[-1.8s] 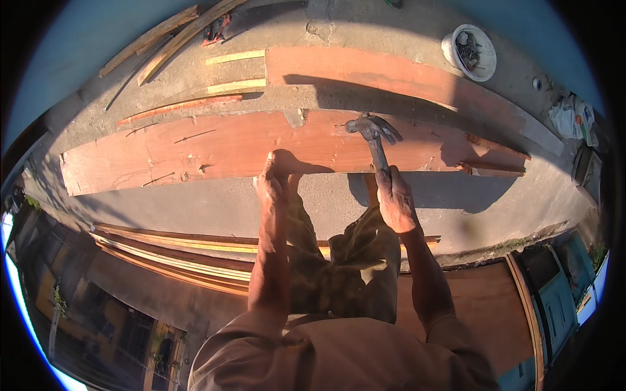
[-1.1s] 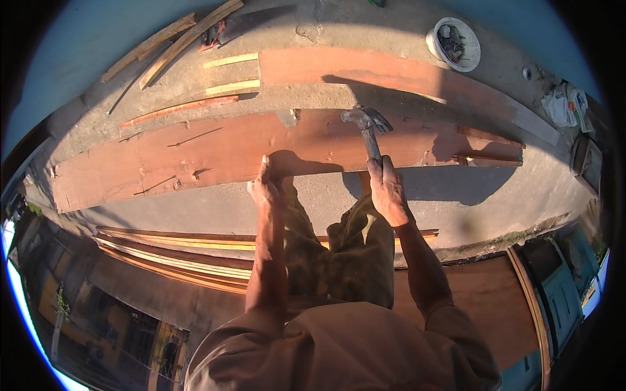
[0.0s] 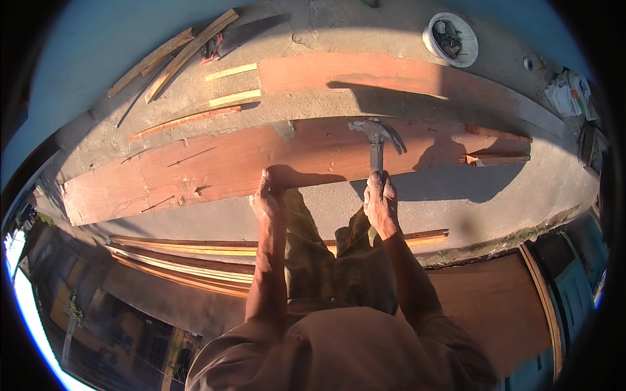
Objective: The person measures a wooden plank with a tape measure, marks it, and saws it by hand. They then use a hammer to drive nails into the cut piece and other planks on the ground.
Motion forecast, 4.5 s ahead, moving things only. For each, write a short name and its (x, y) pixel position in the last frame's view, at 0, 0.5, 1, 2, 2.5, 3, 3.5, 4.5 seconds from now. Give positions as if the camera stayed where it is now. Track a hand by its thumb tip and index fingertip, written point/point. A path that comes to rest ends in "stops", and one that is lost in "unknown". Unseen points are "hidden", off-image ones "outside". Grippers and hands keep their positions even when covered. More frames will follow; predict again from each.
long plywood board, reddish on one side and white on the other: (298, 154) (320, 156) (347, 153) (376, 187) (372, 211) (330, 228) (249, 261) (186, 315)
claw hammer: (377, 150) (344, 158) (454, 158) (492, 171) (485, 172) (503, 168) (339, 108) (270, 346)
left hand: (263, 172)/(272, 170) (262, 174)/(271, 169) (263, 181)/(275, 173) (287, 239)/(287, 219) (292, 257)/(297, 242) (317, 258)/(318, 239) (355, 301)/(352, 270) (93, 275)/(106, 289)
right hand: (368, 178)/(367, 182) (349, 188)/(354, 182) (450, 176)/(445, 178) (484, 188)/(478, 185) (481, 191)/(481, 192) (494, 190)/(492, 186) (353, 146)/(376, 148) (316, 372)/(348, 349)

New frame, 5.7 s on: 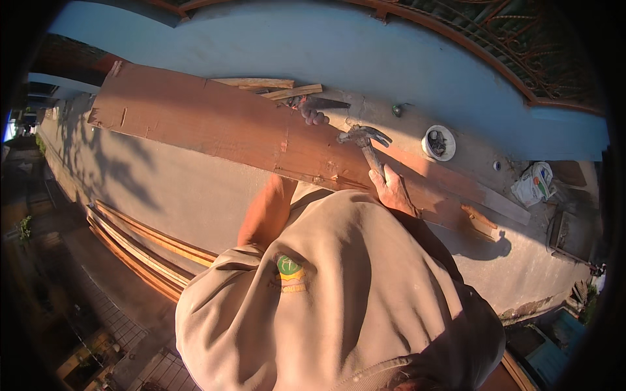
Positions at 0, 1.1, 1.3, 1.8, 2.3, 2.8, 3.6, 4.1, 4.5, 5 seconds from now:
long plywood board, reddish on one side and white on the other: (323, 154) (311, 145) (305, 143) (298, 113) (315, 117) (290, 96) (302, 109) (294, 111) (304, 123) (337, 146)
claw hammer: (370, 153) (325, 101) (326, 117) (326, 149) (347, 93) (307, 125) (324, 137) (309, 129) (318, 135) (404, 157)
left hand: (292, 113)/(302, 117) (294, 104)/(306, 115) (293, 103)/(305, 113) (302, 89)/(315, 94) (305, 83)/(318, 82) (301, 82)/(315, 78) (299, 90)/(312, 83) (305, 88)/(316, 87) (308, 93)/(314, 98) (308, 105)/(309, 113)
right hand: (373, 174)/(381, 177) (338, 124)/(348, 119) (332, 129)/(341, 121) (347, 174)/(358, 167) (358, 120)/(373, 110) (341, 112)/(330, 107) (357, 132)/(353, 122) (343, 119)/(337, 111) (343, 132)/(344, 125) (405, 176)/(412, 176)

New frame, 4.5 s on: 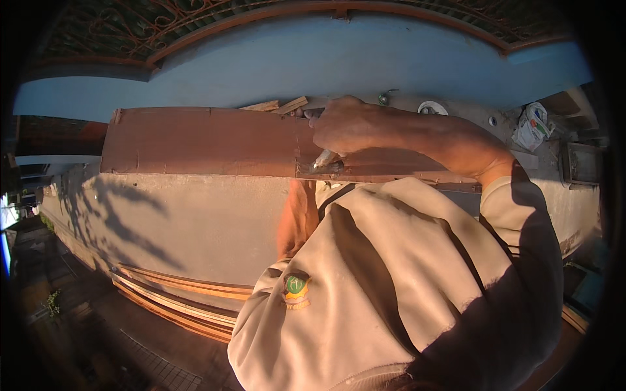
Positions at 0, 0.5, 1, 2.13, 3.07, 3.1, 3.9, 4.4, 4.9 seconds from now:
long plywood board, reddish on one side and white on the other: (305, 147) (329, 165) (373, 177) (351, 223) (325, 203) (327, 203) (357, 168) (366, 164) (370, 165)
claw hammer: (326, 159) (409, 149) (460, 188) (470, 194) hidden hidden (376, 161) (362, 159) (359, 162)
left hand: (300, 116)/(308, 120) (303, 127)/(306, 135) (311, 131)/(314, 138) (284, 217)/(280, 222) (284, 173)/(287, 173) (285, 175)/(288, 175) (342, 160)/(337, 166) (337, 149)/(330, 135) (337, 149)/(329, 139)
right hand: (348, 151)/(347, 143) (414, 168)/(420, 165) (447, 189)/(445, 196) (458, 182)/(455, 186) (425, 161)/(427, 164) (426, 161)/(428, 164) (376, 172)/(381, 166) (357, 170)/(366, 162) (352, 172)/(361, 165)

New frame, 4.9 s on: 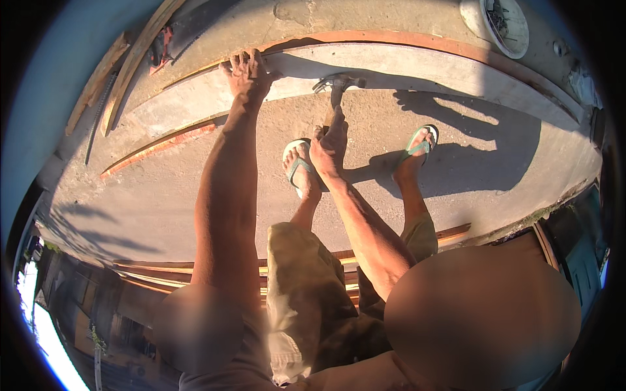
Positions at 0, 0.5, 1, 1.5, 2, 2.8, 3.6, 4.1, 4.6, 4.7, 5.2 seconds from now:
long plywood board, reddish on one side and white on the other: (357, 64) (392, 70) stops
claw hammer: (335, 99) (410, 128) (393, 108) (386, 106) stops
green tape measure: outside outside outside outside outside outside outside outside outside (407, 8) (425, 213)
left hand: (279, 73)/(256, 55) (274, 78)/(248, 57) (271, 75)/(254, 51) (377, 72)/(361, 44) (368, 78)/(357, 43) (348, 331)/(351, 317) (291, 155)/(274, 103) (285, 81)/(272, 54) (279, 74)/(270, 52) (275, 72)/(268, 48) (288, 48)/(280, 22)
right hand: (322, 129)/(342, 108) (418, 152)/(413, 131) (417, 120)/(425, 113) (427, 96)/(427, 96) (423, 113)/(430, 104) (403, 301)/(412, 285) (407, 119)/(416, 111) outside outside (399, 6)/outside (457, 203)/(445, 193)

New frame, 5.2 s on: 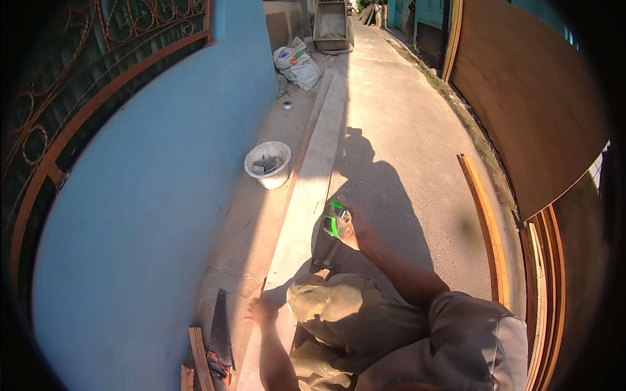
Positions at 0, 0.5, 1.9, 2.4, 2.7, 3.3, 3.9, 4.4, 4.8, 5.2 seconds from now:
green tape measure: (336, 220) (307, 326) (261, 261) (254, 331) (257, 340) (263, 309) (263, 310) (262, 311) (262, 311) (238, 304)
left hand: (276, 305)/(255, 301) (278, 330)/(299, 307) (252, 388)/outside outside outside outside outside outside outside outside
right hand: (344, 196)/(336, 207) (308, 315)/(303, 312) (270, 260)/(262, 256) (260, 333)/(255, 332) (259, 344)/(255, 342) (265, 314)/(261, 312) (262, 316)/(264, 313) (262, 314)/(264, 313) (262, 315)/(264, 313) (249, 308)/(246, 307)

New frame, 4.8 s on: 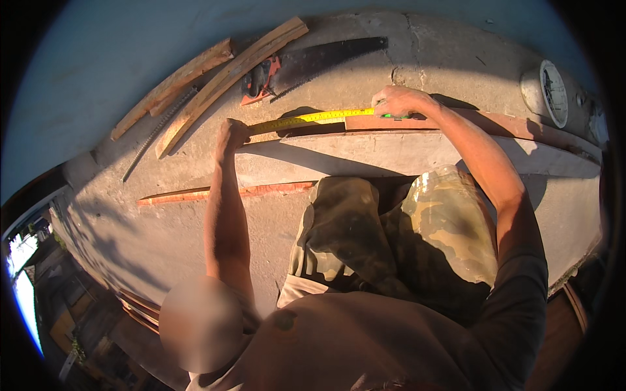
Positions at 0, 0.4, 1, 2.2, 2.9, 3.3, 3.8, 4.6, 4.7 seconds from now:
green tape measure: (384, 111) (392, 88) (515, 303) (551, 254) (593, 233) (578, 301) outside outside (400, 390)
left hand: (248, 129)/(249, 134) (213, 117)/(197, 106) (526, 71)/(473, 13) unknown
right hand: (380, 115)/(382, 114) (396, 105)/(389, 96) (533, 274)/(518, 277) (569, 248)/(541, 249) unknown

